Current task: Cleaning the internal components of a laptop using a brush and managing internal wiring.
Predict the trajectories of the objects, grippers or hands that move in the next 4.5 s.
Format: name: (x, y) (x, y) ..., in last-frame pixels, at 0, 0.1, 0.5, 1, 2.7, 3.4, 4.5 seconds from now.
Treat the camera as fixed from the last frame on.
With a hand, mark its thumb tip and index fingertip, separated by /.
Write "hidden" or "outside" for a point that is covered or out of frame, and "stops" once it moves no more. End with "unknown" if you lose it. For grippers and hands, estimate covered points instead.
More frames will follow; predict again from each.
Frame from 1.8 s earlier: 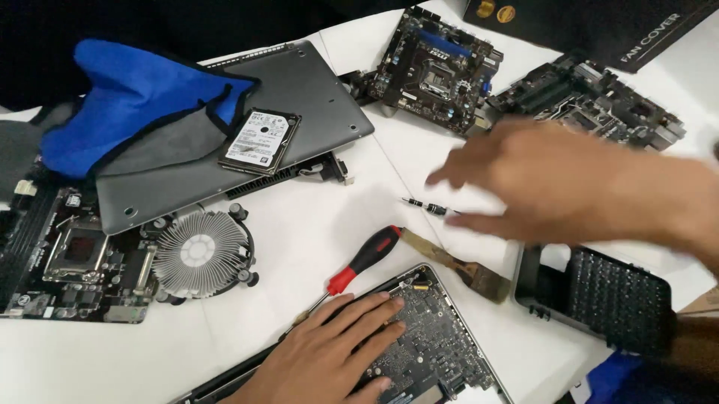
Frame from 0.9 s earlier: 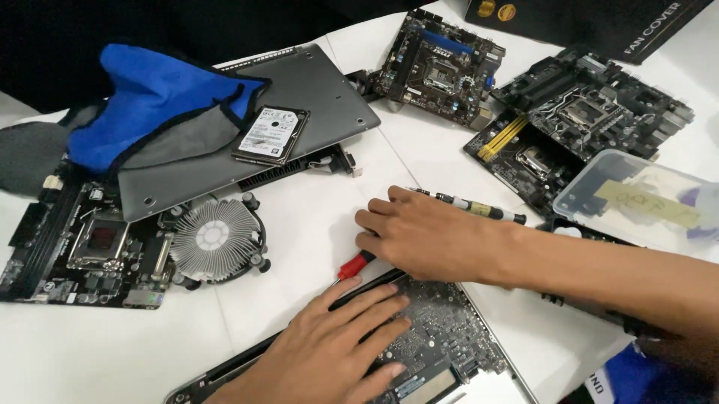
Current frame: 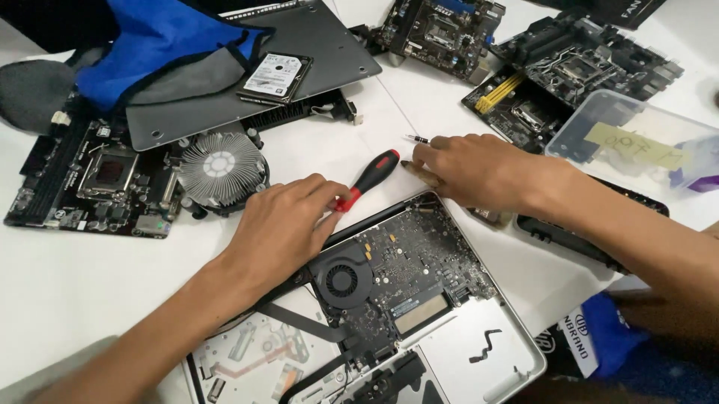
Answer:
wooden-handled paint brush: (449, 191) (448, 190) (449, 158) (465, 197) (457, 280) (405, 328) (443, 339)
left hand: (338, 213)/(343, 203) (337, 214)/(343, 199) (328, 215)/(339, 200) (381, 261)/(374, 227) (350, 305)/(370, 243) (339, 288)/(361, 258) (335, 287)/(332, 269)
right hand: (427, 187)/(425, 173) (437, 189)/(426, 174) (443, 162)/(447, 166) (446, 212)/(451, 186) (413, 309)/(408, 286) (361, 344)/(364, 324) (464, 333)/(442, 314)

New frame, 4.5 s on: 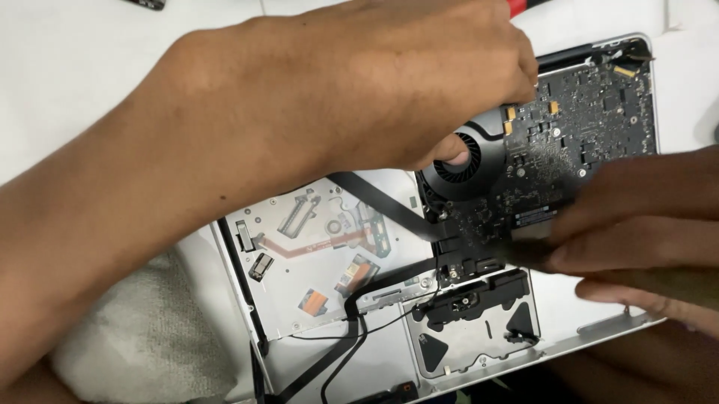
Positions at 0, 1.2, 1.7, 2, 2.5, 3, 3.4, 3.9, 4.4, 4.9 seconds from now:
wooden-handled paint brush: (618, 272) (684, 146) outside outside outside outside outside outside stops
left hand: (440, 154)/(447, 126) (452, 154)/(434, 218) (494, 175)/(443, 213) (498, 211)/(504, 161) (499, 198)/(494, 160) (516, 167)/(494, 160) (521, 162)/(530, 146) (528, 163)/(530, 153) (525, 164)/(530, 152) (521, 164)/(530, 148)
right hand: (656, 271)/(625, 235) (682, 138)/(656, 107) (645, 165)/(617, 119) (666, 177)/(626, 154) (639, 105)/(618, 69) (696, 198)/(661, 156) (713, 141)/outside (669, 72)/(707, 37) (694, 61)/(632, 43) (642, 62)/(635, 43)

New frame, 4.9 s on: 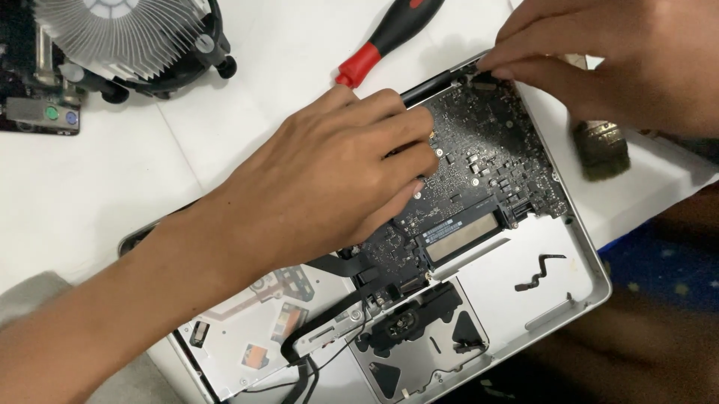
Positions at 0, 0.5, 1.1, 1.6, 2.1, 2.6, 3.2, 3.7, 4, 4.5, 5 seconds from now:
left hand: (412, 184)/(414, 169) (413, 182)/(414, 167) (411, 178)/(408, 168) (411, 180)/(408, 168) (410, 177)/(409, 165) (409, 175)/(412, 161) (408, 174)/(410, 162) (409, 176)/(413, 161) (413, 165)/(415, 161) stops
right hand: (496, 71)/(487, 57) (493, 73)/(488, 70) (490, 75)/(485, 71) (487, 74)/(482, 70) (492, 73)/(489, 70) (497, 65)/(493, 69) (491, 73)/(489, 67) (492, 68)/(494, 73) (495, 58)/(494, 72) (515, 57)/(486, 71) (485, 80)/(490, 79)

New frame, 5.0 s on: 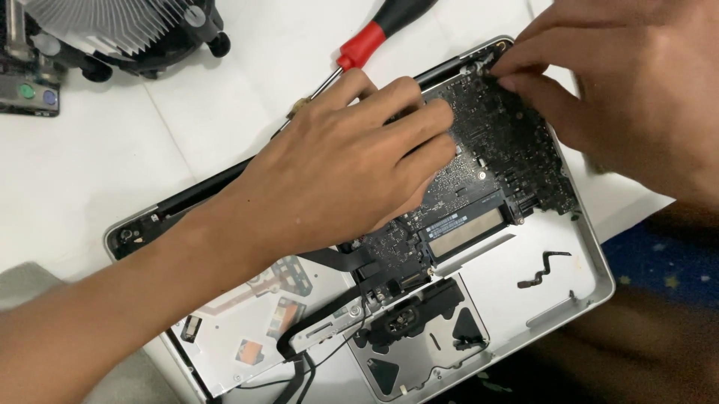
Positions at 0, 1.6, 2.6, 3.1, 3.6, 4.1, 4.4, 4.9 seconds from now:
left hand: (418, 153)/(419, 154) (417, 150)/(417, 156) (417, 151)/(421, 155) (418, 160)/(422, 154) (416, 152)/(417, 156) (418, 159)/(422, 156) (400, 153)/(444, 155) (394, 157)/(435, 158)
right hand: (500, 68)/(505, 67) (528, 84)/(498, 67) (568, 54)/(513, 52) (522, 88)/(503, 58) (500, 71)/(499, 52) (495, 69)/(499, 55) (496, 68)/(499, 52) (523, 80)/(520, 50)

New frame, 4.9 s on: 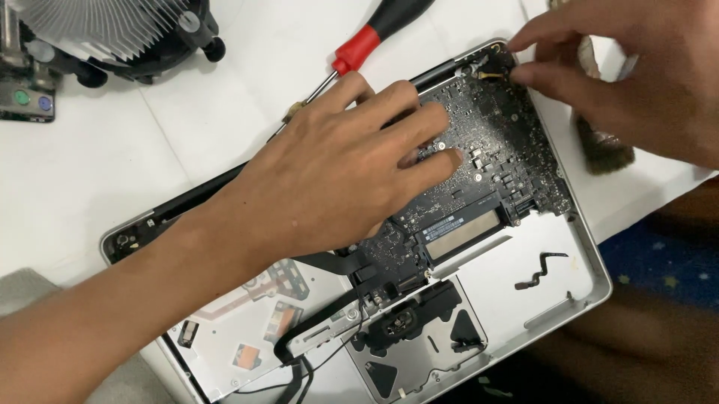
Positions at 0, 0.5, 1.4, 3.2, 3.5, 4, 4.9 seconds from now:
wooden-handled paint brush: (592, 107) (592, 83) (637, 112) (497, 258) (436, 294) (416, 281) (481, 127)
left hand: (393, 158)/(434, 158) (409, 174)/(441, 154) (411, 177)/(441, 154) (382, 130)/(434, 146) (386, 132)/(426, 151) (391, 116)/(429, 119) (342, 94)/(384, 77)
right hand: (520, 81)/(516, 51) (567, 111)/(630, 130) (625, 92)/(618, 82) (495, 223)/(466, 189) (455, 255)/(426, 226) (445, 273)/(416, 232) (495, 111)/(474, 95)

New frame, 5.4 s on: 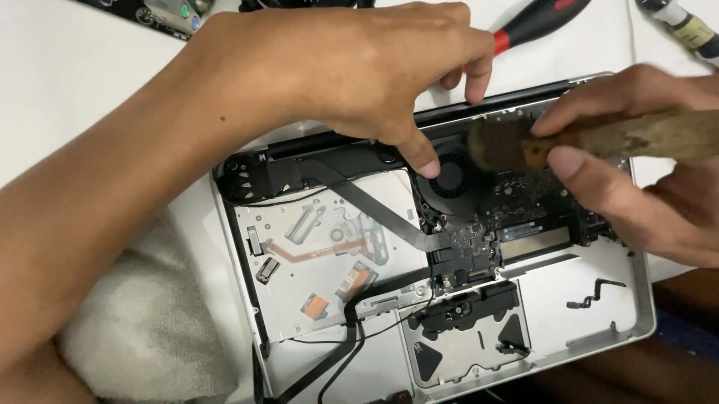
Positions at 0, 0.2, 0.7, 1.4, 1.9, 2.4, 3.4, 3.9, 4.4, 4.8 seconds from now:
wooden-handled paint brush: (601, 139) (602, 148) (580, 153) (566, 184) (629, 146) (638, 110) outside (711, 203) (681, 287) (687, 302)
left hand: (426, 181)/(463, 101) (426, 180)/(453, 95) (420, 173)/(441, 115) (419, 173)/(432, 108) (412, 169)/(434, 105) (418, 171)/(438, 113) (415, 173)/(425, 120) (411, 176)/(422, 121) (411, 175)/(423, 121) (413, 172)/(412, 134)
right hand: (560, 154)/(548, 120) (562, 164)/(548, 136) (508, 181)/(501, 124) (481, 206)/(455, 172) (548, 178)/(519, 157) (565, 137)/(539, 99) (661, 136)/(641, 113) (663, 211)/(643, 201) (621, 293)/(602, 257) (618, 315)/(602, 286)

